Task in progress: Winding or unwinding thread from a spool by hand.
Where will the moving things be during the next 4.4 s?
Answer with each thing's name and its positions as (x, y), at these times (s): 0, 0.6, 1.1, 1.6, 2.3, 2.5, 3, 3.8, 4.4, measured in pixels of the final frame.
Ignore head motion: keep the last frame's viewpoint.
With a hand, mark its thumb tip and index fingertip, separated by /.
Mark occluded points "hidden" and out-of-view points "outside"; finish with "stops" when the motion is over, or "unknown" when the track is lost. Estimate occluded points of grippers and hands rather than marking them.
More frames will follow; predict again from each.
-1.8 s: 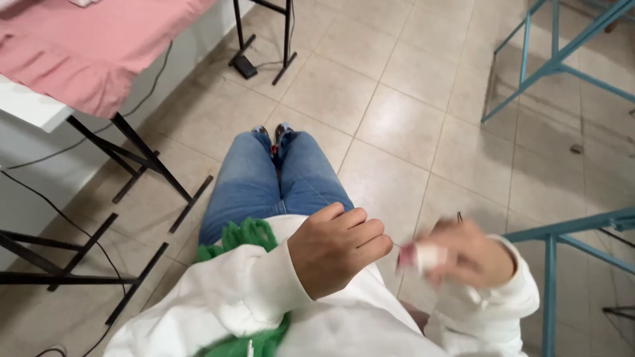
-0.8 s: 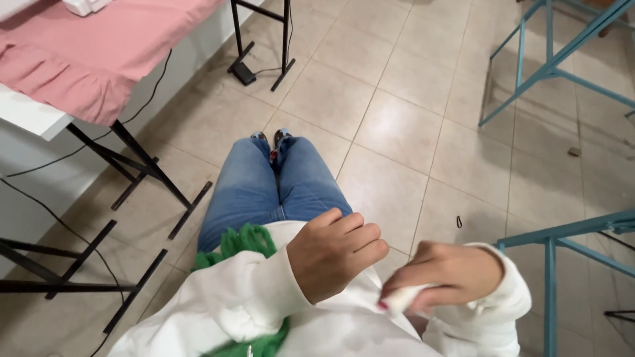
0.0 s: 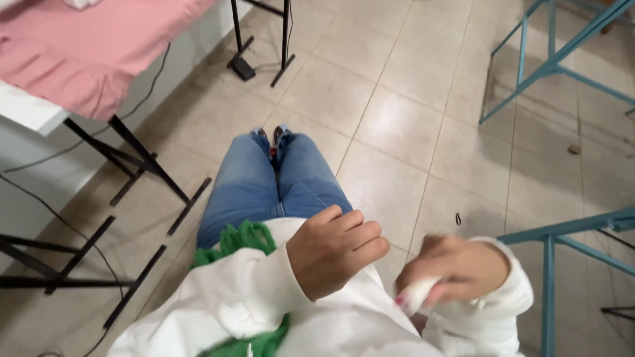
white thread spool: (416, 294) (413, 227) (416, 260) (422, 194) (396, 209) (392, 197) (387, 202) (355, 227) (387, 248)
left hand: (368, 254)/(375, 249) (365, 251)/(374, 247) (366, 254)/(376, 250) (371, 256)/(378, 250) (360, 248)/(370, 243) (359, 241)/(366, 237) (360, 236)/(369, 225) (334, 201)/(335, 199) (340, 216)/(351, 215)
right hand: (431, 306)/(404, 295) (416, 236)/(408, 240) (426, 275)/(406, 268) (416, 205)/(409, 216) (403, 216)/(388, 213) (396, 203)/(389, 187) (382, 210)/(381, 197) (359, 236)/(353, 224) (403, 261)/(385, 253)

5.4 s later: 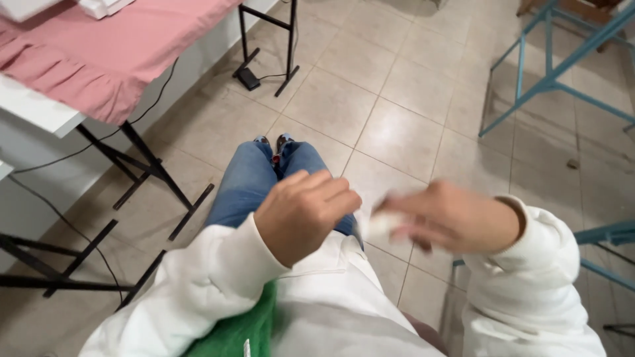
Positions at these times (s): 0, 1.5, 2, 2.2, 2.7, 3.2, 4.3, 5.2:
white thread spool: (382, 224) (408, 37) (413, 24) (394, 59) (396, 93) (395, 121) (406, 114) (390, 97)
left hand: (338, 212)/(347, 210) (350, 114)/(357, 111) (347, 115)/(350, 113) (359, 115)/(359, 113) (348, 117)/(349, 114) (352, 133)/(351, 128) (343, 135)/(345, 131) (353, 136)/(353, 135)
right hand: (393, 235)/(375, 223) (420, 50)/(406, 39) (421, 40)/(414, 21) (438, 106)/(433, 84) (410, 117)/(413, 106) (419, 130)/(410, 112) (414, 138)/(394, 108) (405, 118)/(419, 105)

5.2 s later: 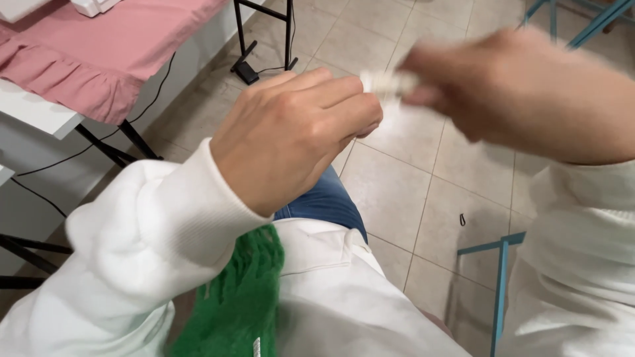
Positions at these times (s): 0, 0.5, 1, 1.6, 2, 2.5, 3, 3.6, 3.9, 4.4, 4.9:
white thread spool: (395, 86) (415, 82) (398, 115) (412, 82) (403, 190) (385, 206) (337, 192) (352, 226) (344, 241) (352, 210) (345, 206)
left hand: (358, 126)/(359, 126) (365, 131)/(363, 129) (360, 137)/(362, 134) (355, 133)/(363, 130) (354, 133)/(358, 131) (340, 154)/(344, 151) (314, 229)/(319, 226) (310, 221)/(314, 222) (312, 224)/(314, 223) (322, 225)/(326, 224) (326, 231)/(328, 232)
right hand: (411, 107)/(424, 93) (424, 96)/(420, 88) (417, 137)/(414, 110) (437, 103)/(420, 81) (425, 205)/(403, 191) (407, 219)/(391, 209) (337, 199)/(333, 193) (357, 209)/(348, 214) (353, 230)/(341, 231) (360, 207)/(349, 206) (347, 233)/(345, 223)

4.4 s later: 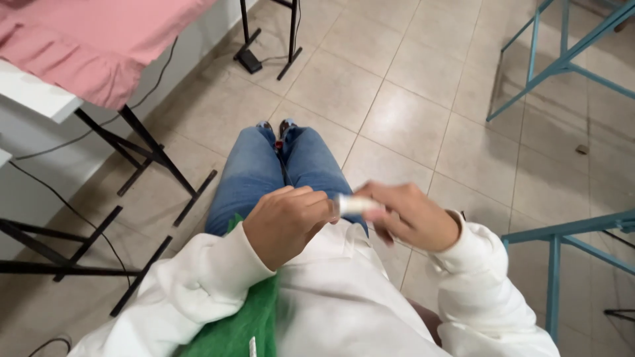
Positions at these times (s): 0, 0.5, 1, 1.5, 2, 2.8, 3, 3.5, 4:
white thread spool: (358, 205) (351, 200) (359, 252) (362, 192) (359, 195) (363, 244) (373, 221) (368, 186) (367, 211)
left hand: (327, 219)/(331, 218) (331, 225)/(333, 226) (328, 218)/(331, 218) (333, 219)/(332, 218) (339, 221)/(342, 220) (335, 219)/(340, 218) (336, 218)/(342, 215) stops
right hand: (367, 203)/(355, 201) (351, 228)/(349, 218) (365, 245)/(355, 243) (361, 202)/(359, 194) (362, 206)/(356, 204) (376, 247)/(362, 247) (378, 205)/(369, 202) (368, 207)/(365, 194) (373, 250)/(361, 235)

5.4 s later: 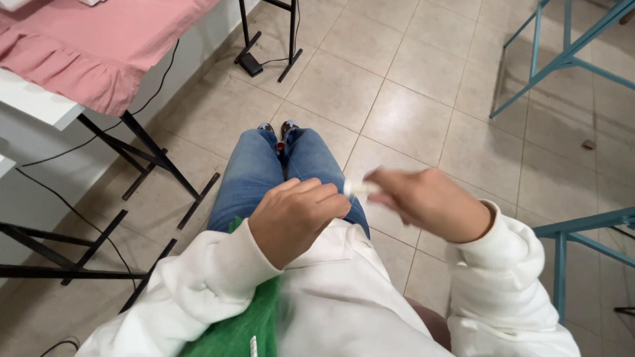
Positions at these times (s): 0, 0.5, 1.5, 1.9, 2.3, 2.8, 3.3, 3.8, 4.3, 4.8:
white thread spool: (364, 188) (356, 217) (356, 232) (363, 191) (365, 233) (373, 192) (358, 202) (363, 239) (361, 234) (367, 186)
left hand: (334, 215)/(337, 216) (324, 205)/(333, 202) (334, 219)/(339, 219) (335, 223)/(337, 224) (326, 218)/(332, 219) (334, 221)/(337, 223) (334, 223)/(340, 222) (326, 219)/(334, 218) stops
right hand: (371, 223)/(366, 215) (360, 224)/(360, 215) (362, 243)/(361, 236) (367, 215)/(363, 202) (372, 220)/(364, 222) (371, 193)/(369, 192) (366, 231)/(356, 220) (367, 263)/(365, 257) (367, 225)/(353, 216) (371, 188)/(367, 175)

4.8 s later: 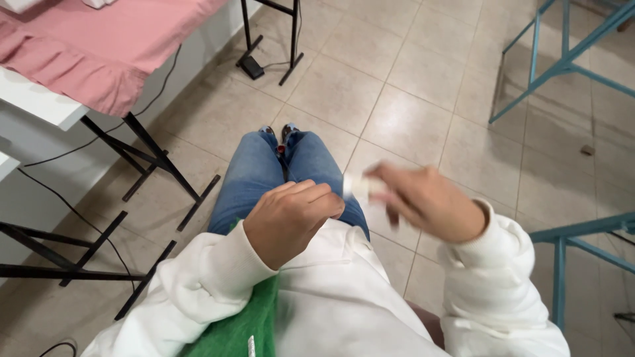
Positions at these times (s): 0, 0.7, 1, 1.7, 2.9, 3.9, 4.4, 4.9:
white thread spool: (367, 186) (362, 240) (359, 230) (365, 193) (364, 247) (357, 183) (361, 239) (369, 238)
right hand: (372, 188)/(367, 176) (368, 254)/(360, 253) (364, 255)/(358, 246) (367, 190)/(364, 177) (378, 252)/(357, 245) (361, 198)/(358, 183) (369, 254)/(358, 249) (376, 223)/(363, 221)

